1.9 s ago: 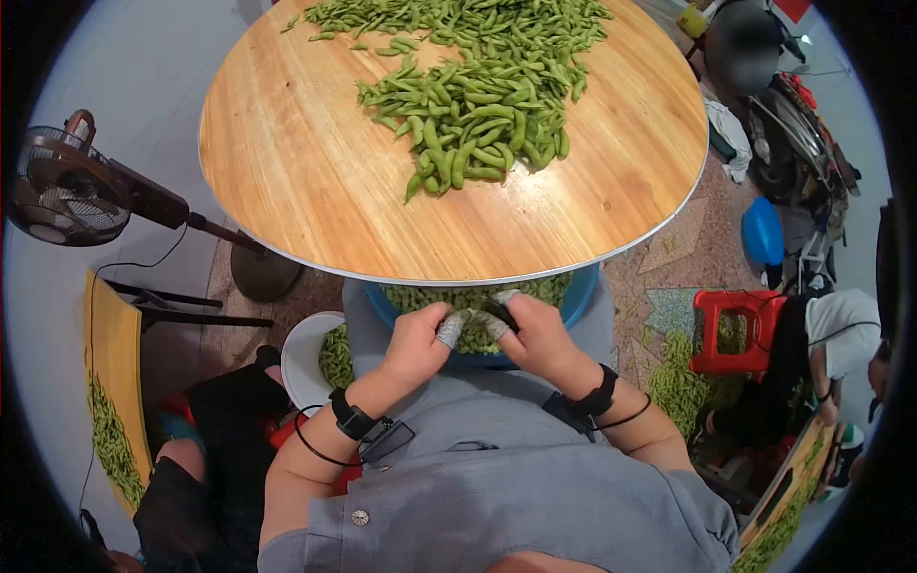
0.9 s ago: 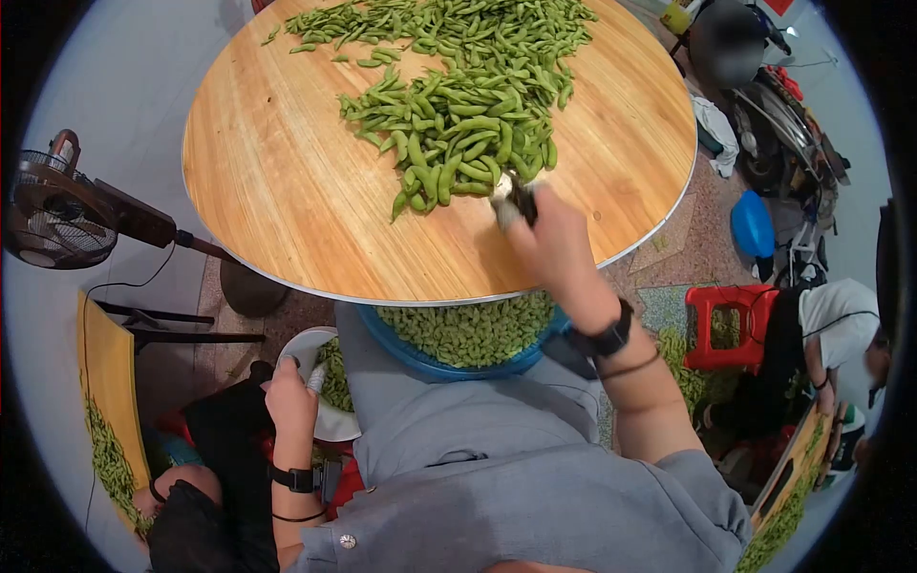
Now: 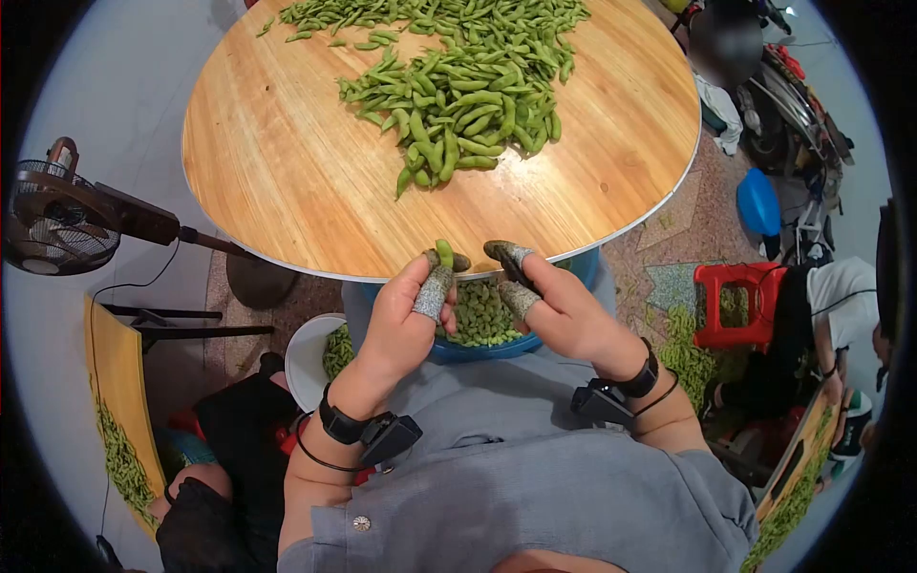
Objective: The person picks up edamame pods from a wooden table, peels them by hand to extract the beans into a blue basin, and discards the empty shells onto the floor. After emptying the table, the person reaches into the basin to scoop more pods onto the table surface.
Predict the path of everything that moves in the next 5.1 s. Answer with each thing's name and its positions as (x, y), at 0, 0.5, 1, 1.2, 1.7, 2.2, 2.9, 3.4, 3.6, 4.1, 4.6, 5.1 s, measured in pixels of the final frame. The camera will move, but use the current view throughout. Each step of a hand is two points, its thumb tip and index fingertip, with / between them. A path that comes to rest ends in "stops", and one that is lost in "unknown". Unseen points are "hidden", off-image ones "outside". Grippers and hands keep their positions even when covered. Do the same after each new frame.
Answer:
small black peeling knife: (512, 266) (513, 289) (506, 298) (508, 297) (527, 296) (492, 294) (513, 140) (540, 208) (515, 265) (512, 280) (513, 295) (517, 296)
green edamame pod: (444, 256) (477, 273) (477, 294) (478, 294) (497, 311) (487, 321) hidden hidden hidden hidden hidden hidden
green edamame pod: hidden hidden hidden hidden hidden hidden hidden (493, 249) (472, 256) (481, 268) (482, 294) (492, 317)
left hand: (444, 277)/(460, 267) (470, 305)/(473, 311) (475, 311)/(476, 310) (478, 306)/(467, 292) (475, 334)/(491, 334) (468, 331)/(479, 326) (343, 358)/(342, 339) (476, 275)/(484, 251) (474, 283)/(484, 284) (481, 292)/(478, 282) (485, 300)/(469, 299) (480, 330)/(489, 338)
right hand: (521, 297)/(501, 259) (520, 319)/(497, 296) (517, 307)/(483, 292) (509, 314)/(481, 297) (520, 315)/(519, 295) (500, 311)/(507, 297) (506, 152)/(520, 146) (523, 235)/(511, 210) (519, 284)/(497, 255) (520, 310)/(487, 284) (524, 321)/(485, 291) (500, 309)/(499, 295)

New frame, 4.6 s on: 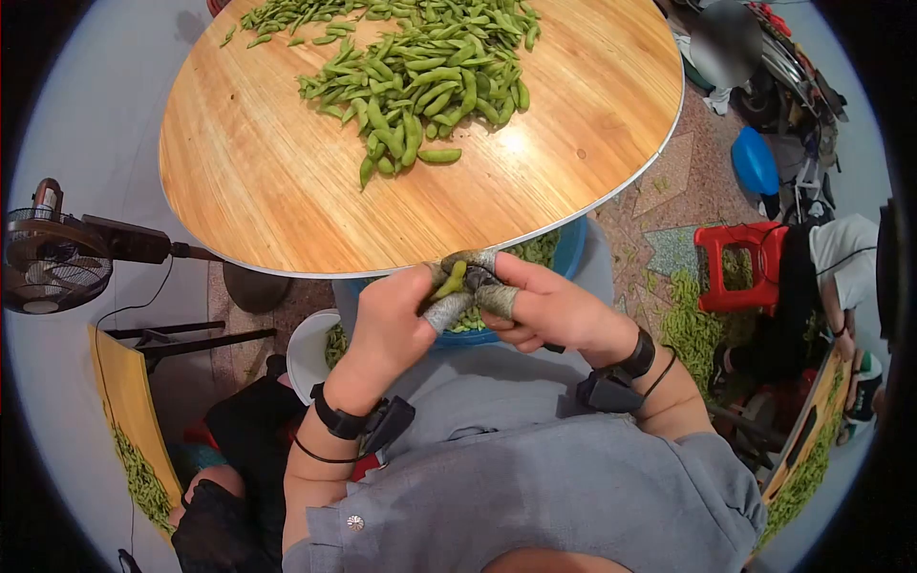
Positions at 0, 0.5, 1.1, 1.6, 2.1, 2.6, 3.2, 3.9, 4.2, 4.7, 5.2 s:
small black peeling knife: (483, 279) (496, 277) (490, 272) (481, 299) (498, 269) (505, 269) (489, 297) (506, 281) (508, 276) (512, 278) (494, 298)
green edamame pod: (451, 281) (471, 302) (466, 294) (461, 314) (477, 296) (464, 279) (460, 304) (479, 309) (473, 294) (481, 300) (469, 301)
left hand: (456, 287)/(440, 286) (459, 316)/(469, 324) (455, 296)/(456, 311) (473, 326)/(469, 328) (462, 296)/(476, 294) (456, 277)/(458, 264) (458, 278)/(465, 262) (468, 321)/(473, 326) (458, 314)/(455, 304) (465, 323)/(463, 318) (462, 305)/(465, 318)
right hand: (498, 306)/(453, 277) (478, 293)/(478, 278) (482, 289)/(478, 285) (478, 316)/(469, 319) (487, 290)/(482, 294) (493, 285)/(491, 282) (479, 304)/(484, 285) (486, 293)/(479, 283) (489, 296)/(485, 294) (495, 302)/(491, 296) (489, 312)/(488, 291)

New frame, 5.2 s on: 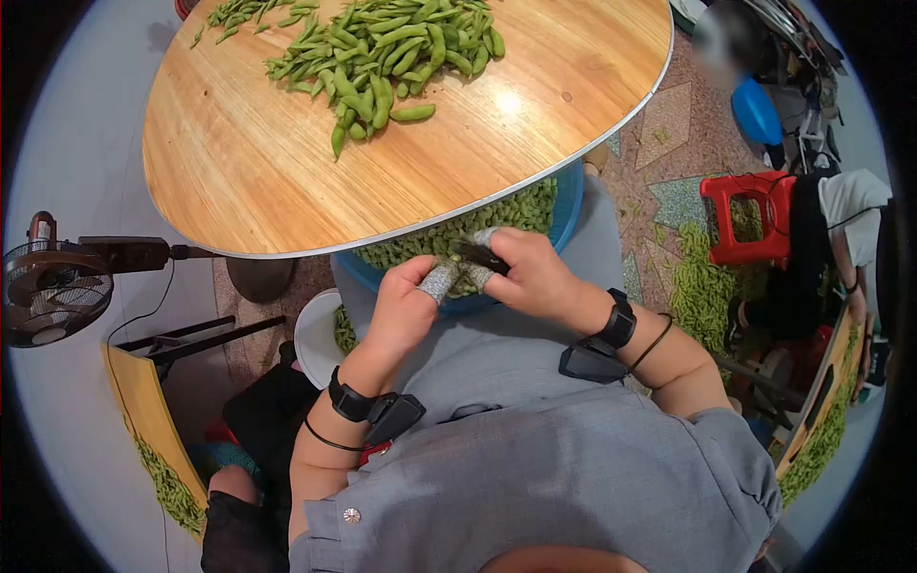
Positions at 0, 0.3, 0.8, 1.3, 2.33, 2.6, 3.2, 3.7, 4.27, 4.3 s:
small black peeling knife: (486, 258) (481, 233) (521, 241) (425, 111) (478, 247) (468, 247) (476, 262) (486, 254) (474, 241) (474, 240)
green edamame pod: (458, 264) (458, 256) (341, 306) hidden hidden hidden hidden hidden hidden hidden
green edamame pod: (413, 112) (413, 112) (411, 111) (409, 110) (439, 237) (437, 246) (445, 251) (464, 268) (454, 258) (455, 259)
left hand: (451, 268)/(456, 281) (451, 268)/(456, 277) (339, 321)/(338, 314) (328, 315)/(321, 295) (440, 275)/(439, 251) (426, 284)/(421, 271) (431, 279)/(443, 278) (444, 277)/(449, 294) (446, 265)/(448, 285) (445, 265)/(449, 283)
right hand: (482, 273)/(478, 251) (472, 255)/(470, 261) (510, 254)/(514, 250) (433, 128)/(437, 111) (495, 276)/(460, 262) (471, 268)/(436, 247) (482, 280)/(453, 267) (475, 278)/(483, 260) (475, 259)/(476, 249) (475, 258)/(476, 248)

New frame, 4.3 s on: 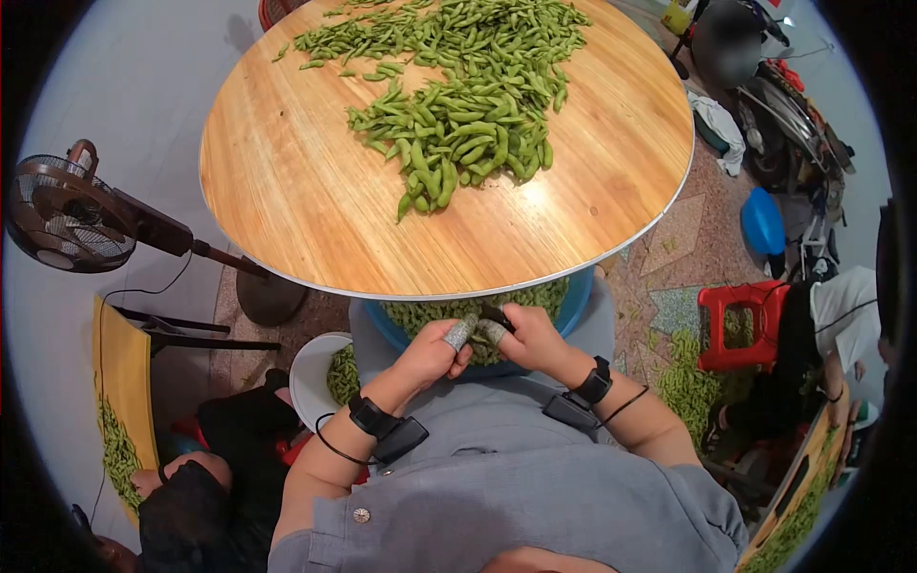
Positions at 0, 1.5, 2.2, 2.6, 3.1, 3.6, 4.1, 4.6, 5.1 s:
small black peeling knife: (496, 317) (493, 314) (515, 326) (447, 194) (525, 274) (508, 328) (500, 332) (494, 335) (493, 321)
green edamame pod: (476, 329) (473, 329) (359, 350) hidden hidden hidden hidden hidden hidden
green edamame pod: hidden hidden hidden hidden (485, 301) (481, 312) (481, 326) (473, 325) (479, 342)
left hand: (468, 333)/(468, 348) (462, 334)/(461, 333) (344, 356)/(345, 355) (362, 359)/(351, 354) (446, 318)/(442, 296) (469, 336)/(474, 341) (471, 344)/(470, 345) (460, 343)/(462, 344) (465, 357)/(475, 353)
right hand: (494, 331)/(496, 324) (486, 331)/(494, 313) (514, 339)/(518, 321) (441, 205)/(457, 193) (512, 305)/(507, 291) (511, 349)/(499, 341) (508, 345)/(483, 325) (500, 346)/(483, 337) (495, 341)/(499, 319)

